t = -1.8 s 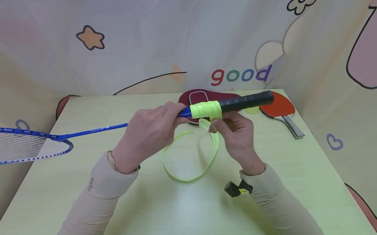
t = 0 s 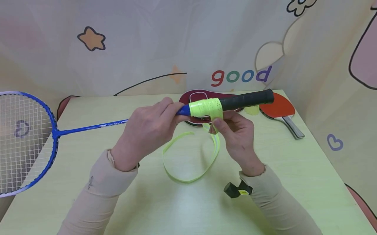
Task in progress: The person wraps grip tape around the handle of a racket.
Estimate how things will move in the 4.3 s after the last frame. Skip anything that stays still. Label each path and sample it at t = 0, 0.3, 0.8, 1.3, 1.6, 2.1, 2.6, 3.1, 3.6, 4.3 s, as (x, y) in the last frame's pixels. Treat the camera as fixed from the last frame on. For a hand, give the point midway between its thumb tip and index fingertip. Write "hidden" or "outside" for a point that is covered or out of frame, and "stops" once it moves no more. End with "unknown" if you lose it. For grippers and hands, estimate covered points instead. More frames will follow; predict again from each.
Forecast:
left hand: (186, 114) (186, 115) (186, 117) (187, 120) (188, 119) (186, 119) (185, 119) (187, 124) (186, 121) (185, 114)

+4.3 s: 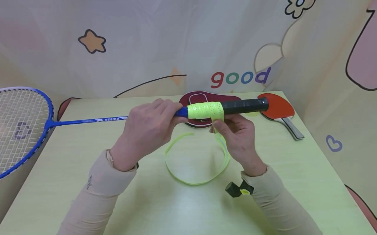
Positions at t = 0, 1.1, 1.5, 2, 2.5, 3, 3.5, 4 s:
blue badminton racket: (117, 119) (118, 125) (118, 125) (116, 123) (117, 128) (117, 130) (117, 127) (117, 127)
left hand: (184, 115) (187, 117) (186, 117) (185, 116) (185, 120) stops

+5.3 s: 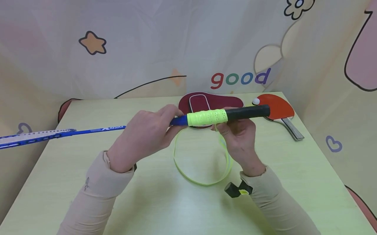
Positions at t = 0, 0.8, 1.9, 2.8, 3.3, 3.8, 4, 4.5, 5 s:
blue badminton racket: (117, 128) (115, 128) (115, 129) (114, 123) (114, 121) (115, 124) (115, 124) (113, 119) (113, 123)

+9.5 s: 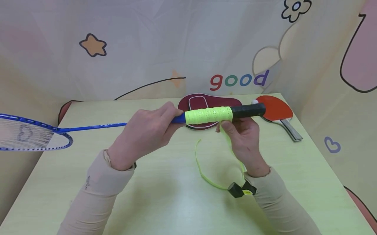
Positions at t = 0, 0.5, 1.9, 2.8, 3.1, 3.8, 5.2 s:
blue badminton racket: (115, 125) (115, 121) (122, 119) (123, 124) (123, 122) (120, 119) (119, 118)
neon yellow grip tape: (223, 117) (224, 116) (234, 113) (237, 112) stops
left hand: (183, 120) (184, 119) (181, 119) (182, 120) (183, 117) (180, 113) (176, 116)
right hand: (222, 117) (222, 117) (232, 114) (235, 114) (236, 114) (235, 115) (235, 111)

